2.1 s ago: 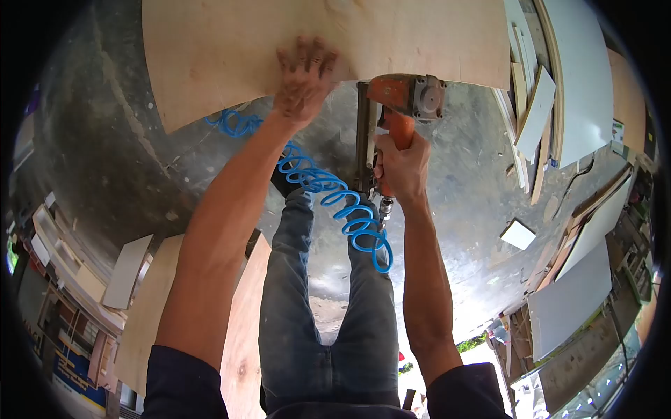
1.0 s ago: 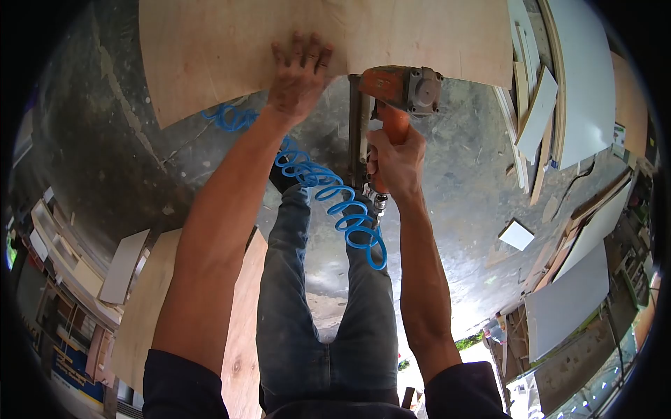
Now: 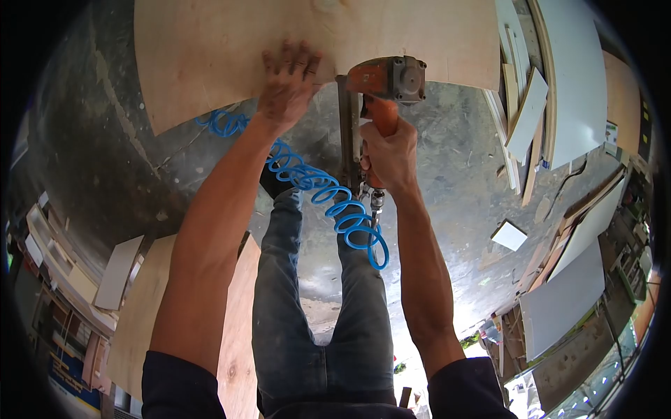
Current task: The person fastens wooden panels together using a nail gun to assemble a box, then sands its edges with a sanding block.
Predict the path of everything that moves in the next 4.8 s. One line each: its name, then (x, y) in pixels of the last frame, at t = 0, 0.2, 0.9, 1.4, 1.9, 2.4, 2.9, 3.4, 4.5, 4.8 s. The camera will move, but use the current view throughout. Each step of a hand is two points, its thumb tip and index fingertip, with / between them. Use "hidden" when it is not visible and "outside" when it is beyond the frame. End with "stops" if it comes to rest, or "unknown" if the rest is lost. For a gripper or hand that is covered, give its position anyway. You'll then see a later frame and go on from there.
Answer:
orange pneumatic nail gun: (381, 101) (378, 103) (455, 151) (480, 158) (499, 161) (530, 124) (528, 119) (527, 115) (507, 113) (500, 108)
blue coiled air hose: (312, 180) (317, 179) (350, 194) (382, 203) (417, 199) (454, 183) (458, 183) (459, 182) (420, 170) (415, 166)
left hand: (318, 85)/(317, 53) (320, 86)/(318, 54) (390, 78)/(400, 50) (425, 83)/(431, 57) (473, 81)/(490, 76) (474, 83)/(508, 81) (477, 84)/(514, 84) (474, 83)/(504, 83) (392, 76)/(394, 34) unknown
right hand: (366, 127)/(363, 116) (366, 128)/(363, 118) (435, 161)/(434, 166) (462, 163)/(459, 172) (485, 164)/(481, 172) (515, 135)/(513, 142) (518, 130)/(513, 137) (517, 128)/(513, 137) (494, 127)/(493, 135) (489, 124)/(487, 130)

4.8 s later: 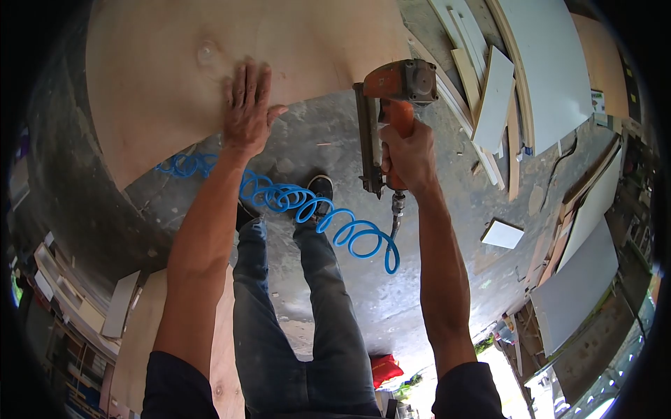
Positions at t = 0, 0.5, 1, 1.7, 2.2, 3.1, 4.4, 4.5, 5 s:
orange pneumatic nail gun: (396, 105) (395, 106) (389, 110) (335, 114) (330, 117) (293, 129) (171, 209) (146, 207) (105, 179)
blue coiled air hose: (296, 200) (293, 198) (287, 198) (260, 205) (251, 208) (227, 215) (150, 251) (128, 239) (114, 198)
right hand: (383, 130)/(386, 137) (382, 129)/(384, 136) (375, 131)/(376, 136) (322, 141)/(325, 143) (317, 143)/(319, 143) (283, 154)/(288, 154) (164, 217)/(172, 212) (141, 217)/(148, 209) (98, 195)/(110, 179)

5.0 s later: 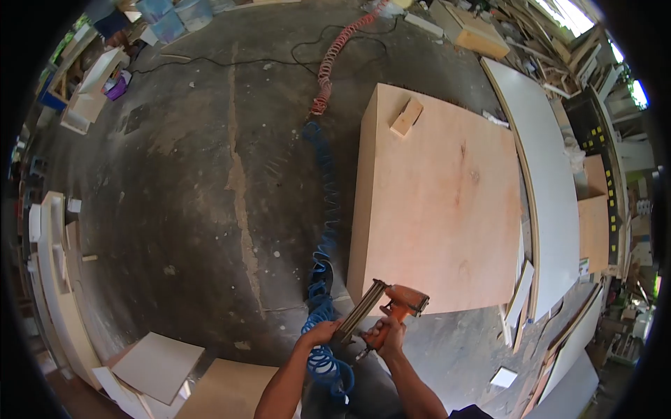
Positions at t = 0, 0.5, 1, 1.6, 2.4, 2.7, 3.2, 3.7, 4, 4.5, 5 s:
orange pneumatic nail gun: (394, 310) (398, 244) (342, 278) (321, 306) (345, 305) (342, 306) (317, 302) (314, 308) (334, 289) (334, 287) (348, 339)
blue coiled air hose: (321, 309) (263, 225) (296, 206) (301, 235) (325, 251) (322, 254) (302, 262) (307, 277) (324, 266) (325, 264) (317, 291)
left hand: (343, 319)/(342, 331) (293, 248)/(277, 254) (360, 185)/(374, 166) (368, 182)/(391, 193) (373, 181)/(392, 191) (373, 178)/(392, 189) (361, 281)/(381, 291) (362, 272)/(386, 275) stops
right hand: (385, 318)/(382, 308) (388, 243)/(387, 237) (333, 271)/(337, 268) (328, 301)/(324, 303) (358, 315)/(354, 303) (359, 311)/(351, 303) (327, 296)/(317, 294) (313, 297)/(311, 295) (329, 278)/(328, 279) (330, 277)/(327, 278) (338, 328)/(335, 327)

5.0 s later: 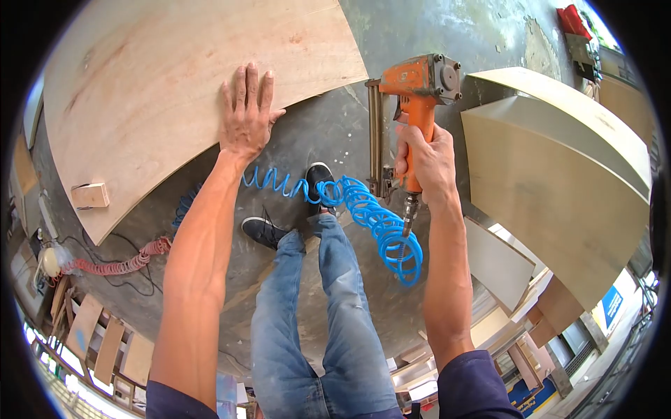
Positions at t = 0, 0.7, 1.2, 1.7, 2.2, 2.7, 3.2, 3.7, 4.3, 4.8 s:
orange pneumatic nail gun: (416, 103) (409, 89) (407, 91) (397, 96) (358, 105) (349, 105) (348, 113) (303, 164) (256, 176) (251, 183)
blue coiled air hose: (346, 193) (347, 180) (346, 181) (338, 182) (319, 187) (314, 188) (307, 190) (263, 183) (231, 191) (226, 194)
right hand: (400, 128)/(400, 133) (398, 110)/(398, 119) (393, 114)/(393, 122) (389, 115)/(388, 123) (347, 133)/(346, 131) (341, 134)/(343, 137) (338, 138)/(336, 134) (295, 189)/(297, 185) (245, 194)/(255, 198) (239, 199)/(246, 199)

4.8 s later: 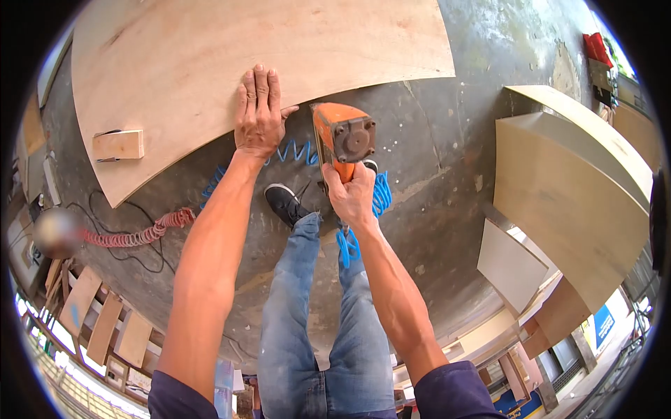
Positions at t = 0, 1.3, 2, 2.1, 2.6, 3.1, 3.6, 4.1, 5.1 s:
orange pneumatic nail gun: (342, 148) (400, 105) (394, 109) (393, 108) (352, 123) (351, 127) (280, 124) (276, 113) (287, 160)
blue coiled air hose: (309, 155) (353, 170) (344, 170) (340, 170) (274, 173) (287, 185) (256, 175) (258, 174) (332, 203)
right hand: (326, 162)/(332, 164) (386, 131)/(383, 125) (380, 133)/(383, 137) (378, 133)/(380, 138) (340, 146)/(342, 144) (334, 148)/(337, 140) (272, 157)/(280, 149) (273, 143)/(281, 143) (273, 177)/(284, 183)

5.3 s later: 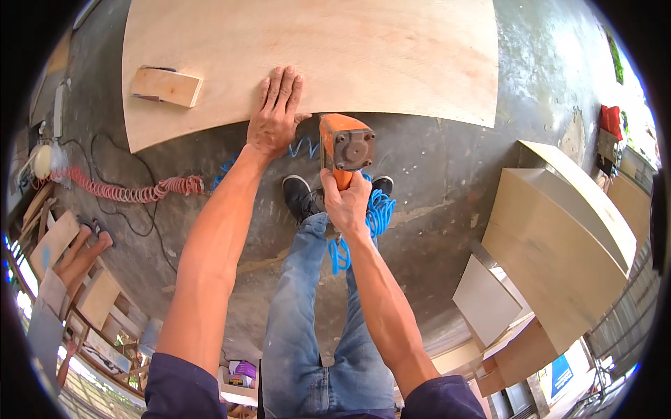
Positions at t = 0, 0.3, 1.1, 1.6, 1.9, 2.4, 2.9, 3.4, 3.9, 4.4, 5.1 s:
orange pneumatic nail gun: (344, 157) (379, 167) (409, 142) (408, 141) (399, 140) (365, 140) (348, 136) (341, 137) (363, 178) (324, 189) (215, 191)
blue coiled air hose: (377, 209) (337, 158) (354, 173) (351, 168) (345, 166) (315, 150) (298, 147) (292, 149) (304, 198) (267, 166) (190, 152)
right hand: (326, 170)/(332, 177) (358, 179)/(360, 188) (390, 157)/(390, 166) (391, 156)/(390, 162) (381, 157)/(382, 166) (349, 161)/(350, 166) (330, 160)/(333, 162) (325, 161)/(329, 165) (348, 195)/(349, 193) (313, 209)/(320, 206) (202, 211)/(213, 212)

